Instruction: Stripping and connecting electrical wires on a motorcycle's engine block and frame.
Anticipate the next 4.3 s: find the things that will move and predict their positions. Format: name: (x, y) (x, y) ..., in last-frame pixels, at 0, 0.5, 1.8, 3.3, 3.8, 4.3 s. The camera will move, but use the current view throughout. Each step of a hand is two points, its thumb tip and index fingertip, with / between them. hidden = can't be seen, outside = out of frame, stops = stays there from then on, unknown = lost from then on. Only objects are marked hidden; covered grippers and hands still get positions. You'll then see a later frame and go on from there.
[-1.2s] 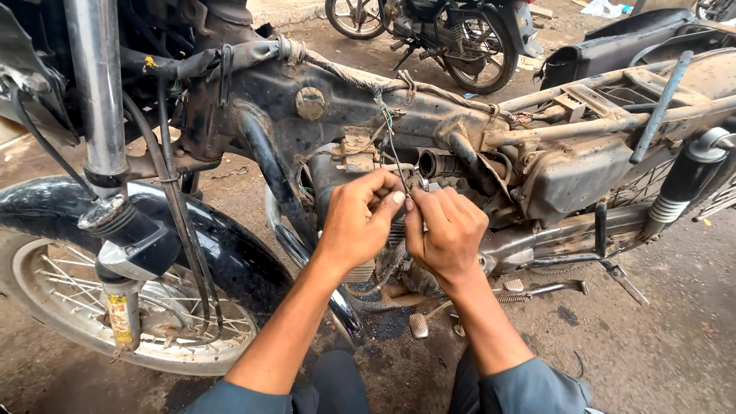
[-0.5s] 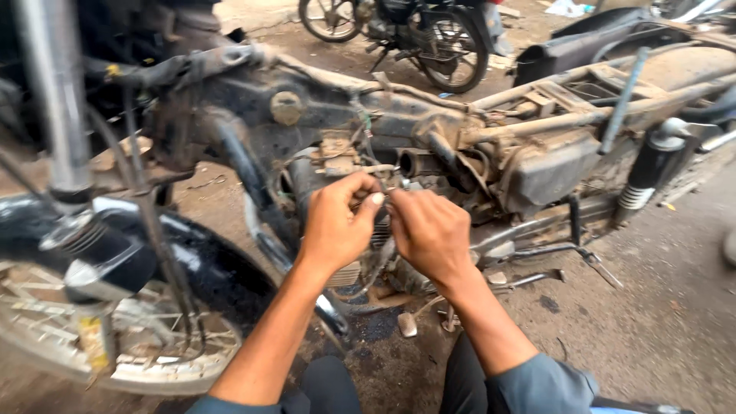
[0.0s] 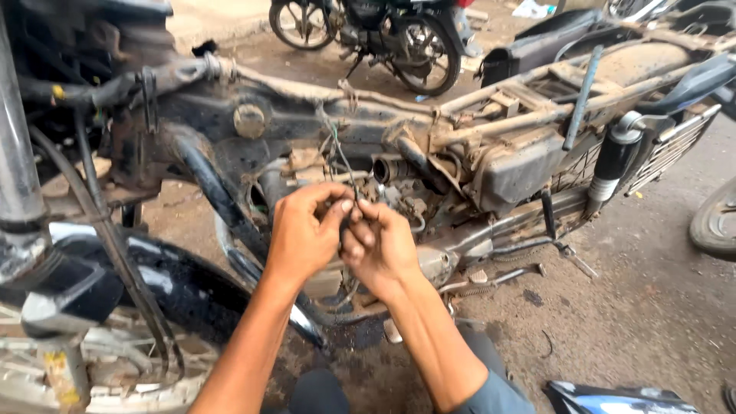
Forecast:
thin black electrical wire: (350, 173) (344, 173) (349, 169) (326, 173) (335, 170) hidden
left hand: (347, 204)/(349, 195) (347, 203)/(349, 197) (339, 204)/(345, 193) (331, 193)/(343, 191) (343, 189)/(349, 190) (361, 193)/(371, 192)
right hand: (366, 204)/(365, 219) (357, 202)/(356, 197) (349, 202)/(346, 213) (411, 265)/(410, 245) (507, 382)/(518, 366) outside

